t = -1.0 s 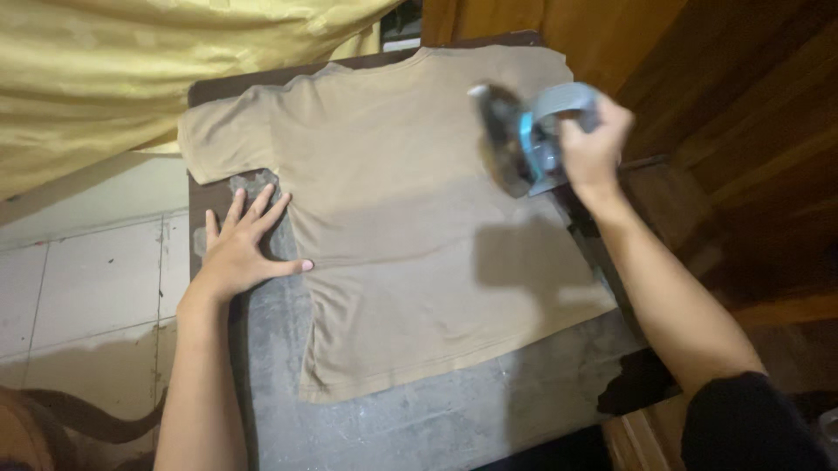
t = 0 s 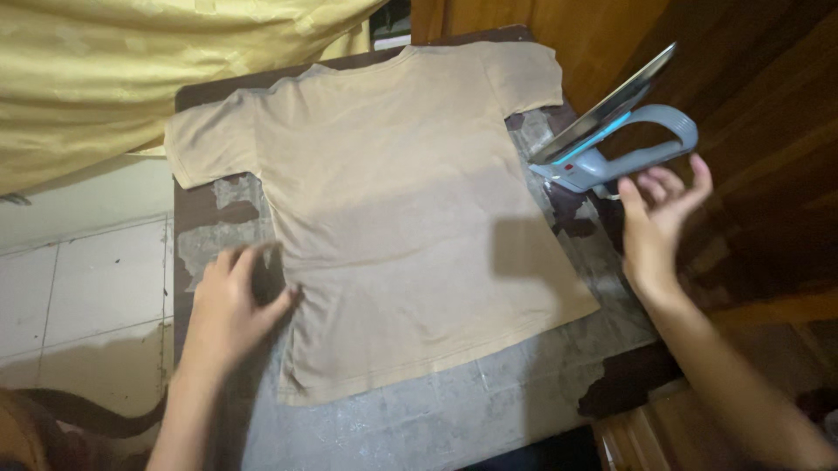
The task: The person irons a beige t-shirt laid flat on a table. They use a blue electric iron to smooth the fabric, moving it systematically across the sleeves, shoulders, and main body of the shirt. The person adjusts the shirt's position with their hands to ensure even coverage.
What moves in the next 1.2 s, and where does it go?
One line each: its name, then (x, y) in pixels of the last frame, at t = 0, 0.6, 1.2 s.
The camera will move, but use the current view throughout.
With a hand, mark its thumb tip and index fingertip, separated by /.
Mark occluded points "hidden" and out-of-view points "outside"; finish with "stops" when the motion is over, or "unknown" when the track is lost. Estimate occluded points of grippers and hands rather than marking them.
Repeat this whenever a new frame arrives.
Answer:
left hand: (295, 295)/(261, 250) (282, 389)/(276, 374) (341, 347)/(333, 315)
right hand: (621, 192)/(679, 164) (594, 286)/(592, 253) (539, 281)/(534, 241)

